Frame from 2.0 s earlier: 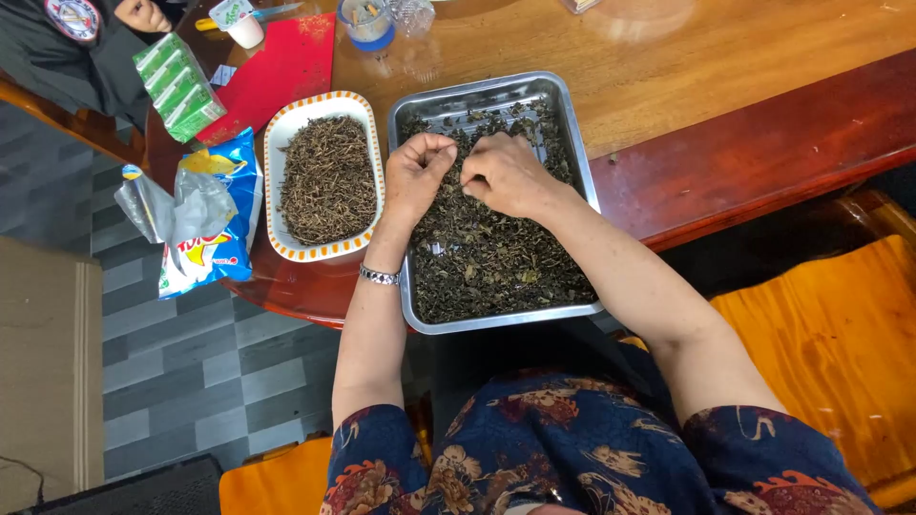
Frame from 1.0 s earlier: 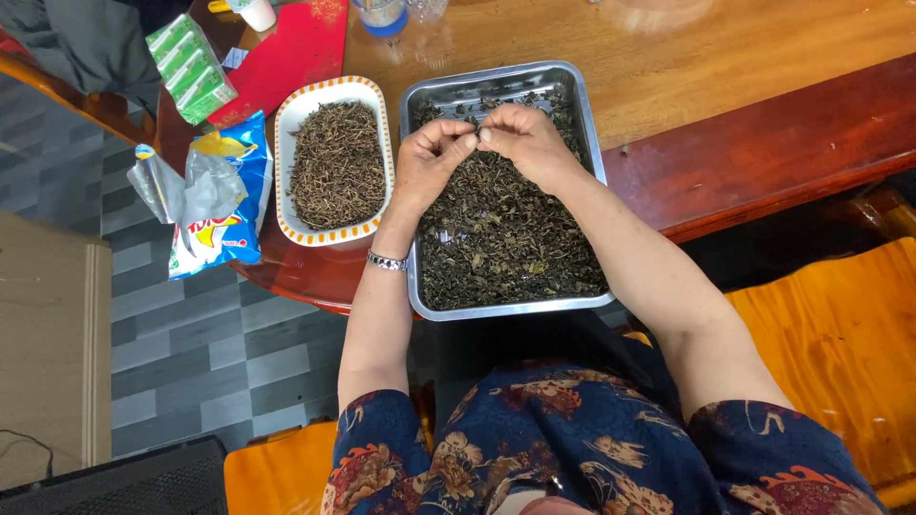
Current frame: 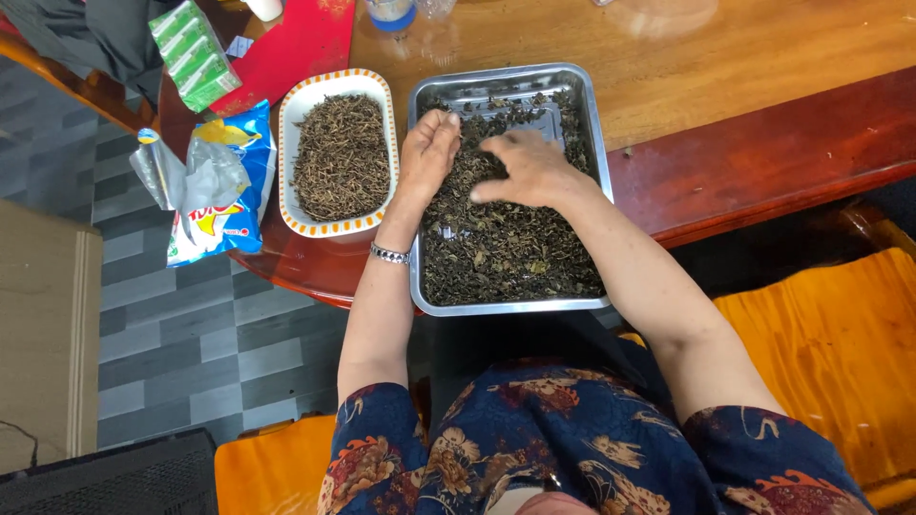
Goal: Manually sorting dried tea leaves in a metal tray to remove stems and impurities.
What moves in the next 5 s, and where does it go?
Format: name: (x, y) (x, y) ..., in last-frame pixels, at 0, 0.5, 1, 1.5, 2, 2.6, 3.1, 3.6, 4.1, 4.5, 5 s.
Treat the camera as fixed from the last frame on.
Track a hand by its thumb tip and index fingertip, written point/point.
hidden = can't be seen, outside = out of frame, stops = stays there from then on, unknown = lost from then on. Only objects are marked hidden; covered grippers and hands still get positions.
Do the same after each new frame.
left hand: (451, 117)/(457, 136) (451, 114)/(456, 134) (441, 107)/(447, 127) (454, 116)/(452, 127) (457, 121)/(465, 117) (450, 123)/(462, 113) (449, 121)/(458, 115) (459, 125)/(464, 117) (485, 131)/(480, 123) (479, 133)/(476, 137) (449, 116)/(449, 126)
right hand: (464, 197)/(484, 148) (483, 162)/(479, 141) (475, 193)/(477, 153) (490, 176)/(479, 168) (532, 198)/(530, 168) (523, 100)/(529, 114) (526, 164)/(524, 161) (524, 160)/(519, 154) (484, 137)/(475, 138) (485, 141)/(478, 132) (489, 133)/(481, 124)

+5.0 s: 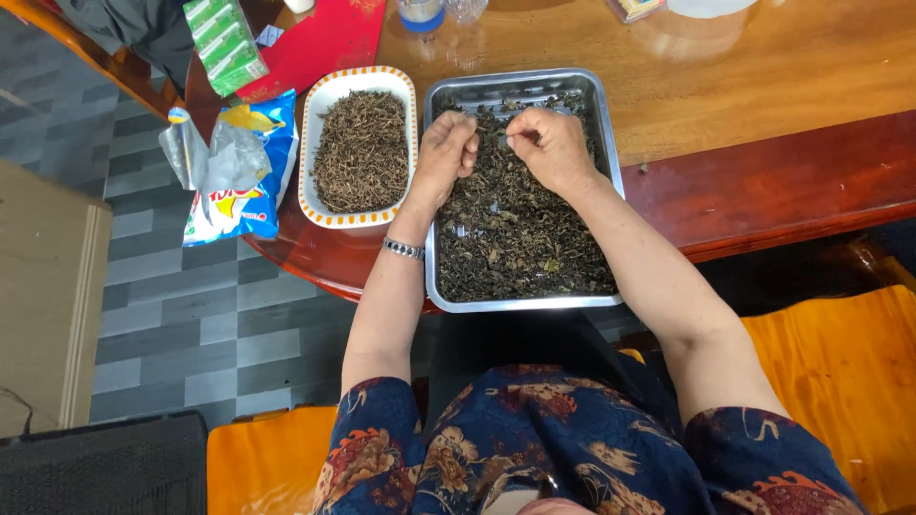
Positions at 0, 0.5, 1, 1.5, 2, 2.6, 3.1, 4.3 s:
left hand: (471, 119)/(470, 128) (479, 129)/(475, 133) (480, 126)/(474, 129) (476, 123)/(478, 113) (463, 122)/(469, 111) (461, 113)/(468, 106) (494, 125)/(497, 120) (493, 129)/(492, 129)
right hand: (509, 138)/(503, 129) (480, 198)/(498, 145) (494, 185)/(492, 152) (504, 151)/(499, 131) (507, 132)/(506, 120) (486, 150)/(488, 160) (523, 100)/(499, 136) (489, 196)/(489, 162)

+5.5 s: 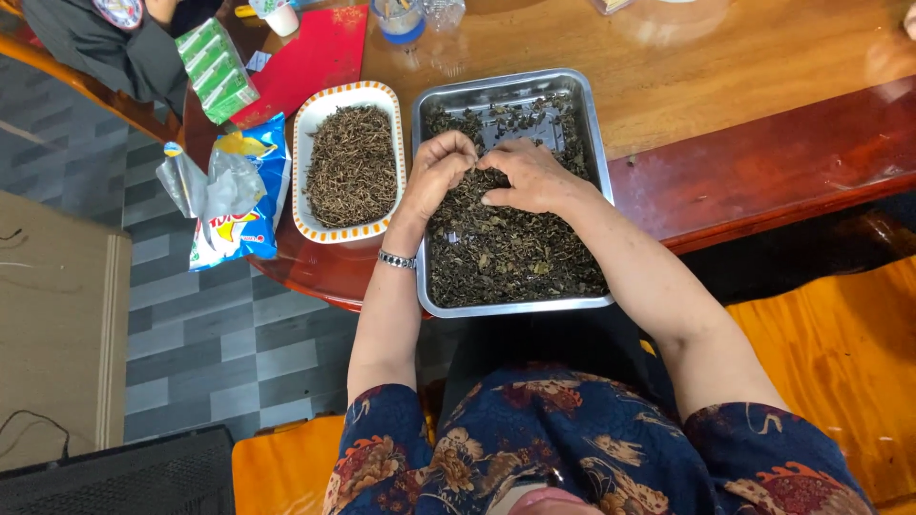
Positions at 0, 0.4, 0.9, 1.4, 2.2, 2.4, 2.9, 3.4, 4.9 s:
left hand: (472, 156)/(476, 155) (474, 162)/(481, 155) (450, 129)/(454, 153) (450, 122)/(458, 149) (491, 148)/(489, 145) (486, 144)/(482, 151) (477, 138)/(476, 154) (482, 140)/(479, 150) (488, 148)/(483, 160)
right hand: (483, 200)/(482, 171) (488, 183)/(480, 178) (488, 154)/(495, 154) (484, 175)/(483, 174) (482, 155)/(483, 151) (484, 150)/(487, 146) (482, 153)/(486, 148) (487, 147)/(490, 152) (500, 150)/(496, 154)

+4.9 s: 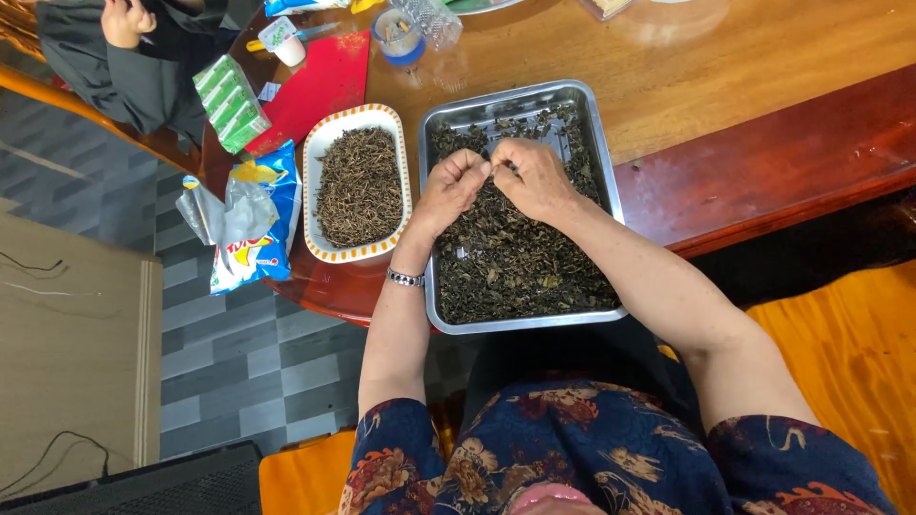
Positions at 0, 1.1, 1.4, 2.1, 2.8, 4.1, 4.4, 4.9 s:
left hand: (487, 165)/(483, 176) (429, 138)/(441, 144) (402, 136)/(417, 142) (409, 138)/(418, 142) (390, 140)/(403, 144) (464, 145)/(469, 150) (445, 139)/(444, 148) (445, 143)/(444, 139)
right hand: (500, 165)/(496, 169) (480, 180)/(473, 179) (455, 181)/(456, 178) (488, 172)/(482, 173) (456, 175)/(455, 182) (500, 170)/(501, 151) (501, 191)/(490, 182) (509, 146)/(525, 155)

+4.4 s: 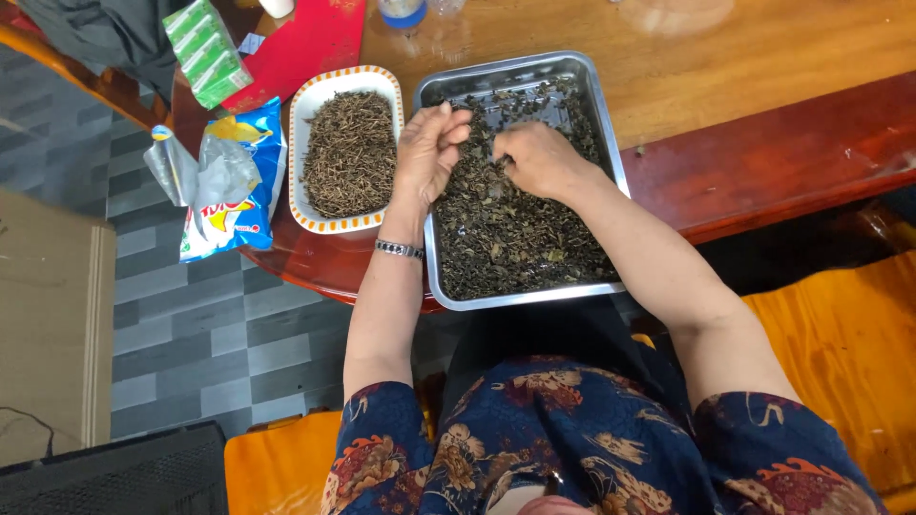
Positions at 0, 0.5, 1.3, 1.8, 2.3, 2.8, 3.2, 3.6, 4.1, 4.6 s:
left hand: (449, 105)/(447, 115) (449, 109)/(448, 105) (449, 106)/(448, 107) (451, 106)/(450, 108) (470, 115)/(467, 113) (505, 151)/(503, 136) (504, 153)/(503, 143) (480, 124)/(478, 131) (491, 132)/(488, 138) (497, 134)/(491, 116)
right hand: (502, 166)/(491, 156) (515, 117)/(532, 129) (487, 175)/(503, 141) (501, 188)/(492, 169) (496, 151)/(493, 135) (498, 149)/(496, 137) (493, 152)/(491, 142) (498, 155)/(499, 121) (497, 136)/(497, 133) (506, 125)/(503, 129)

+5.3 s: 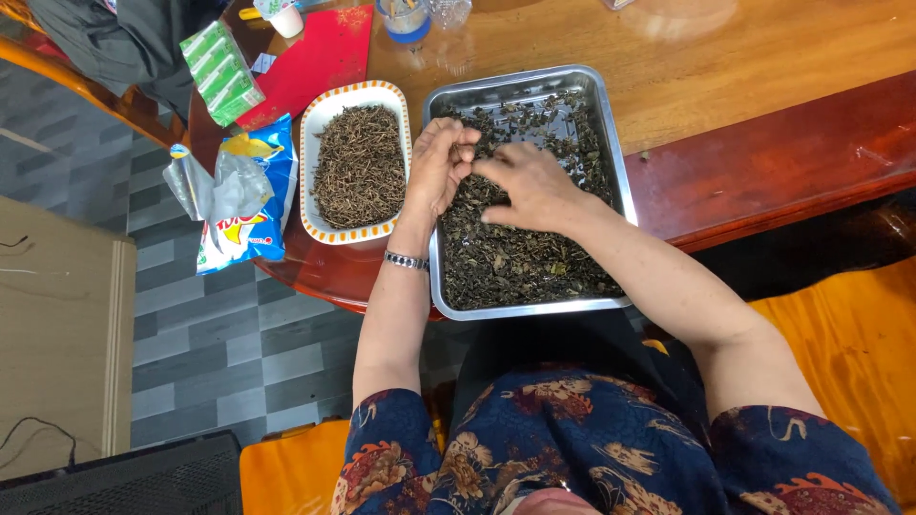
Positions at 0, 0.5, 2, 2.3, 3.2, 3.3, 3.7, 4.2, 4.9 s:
left hand: (459, 121)/(456, 129) (465, 131)/(463, 123) (482, 130)/(485, 126) (482, 132)/(486, 128) (480, 132)/(484, 127) (481, 132)/(484, 127) (479, 131)/(485, 127) (473, 129)/(481, 126) (463, 122)/(472, 118)
right hand: (484, 216)/(475, 171) (510, 166)/(503, 164) (514, 130)/(529, 108) (517, 136)/(537, 114) (520, 130)/(547, 127) (521, 132)/(548, 128) (517, 131)/(545, 130) (508, 193)/(498, 175) (495, 185)/(491, 189)

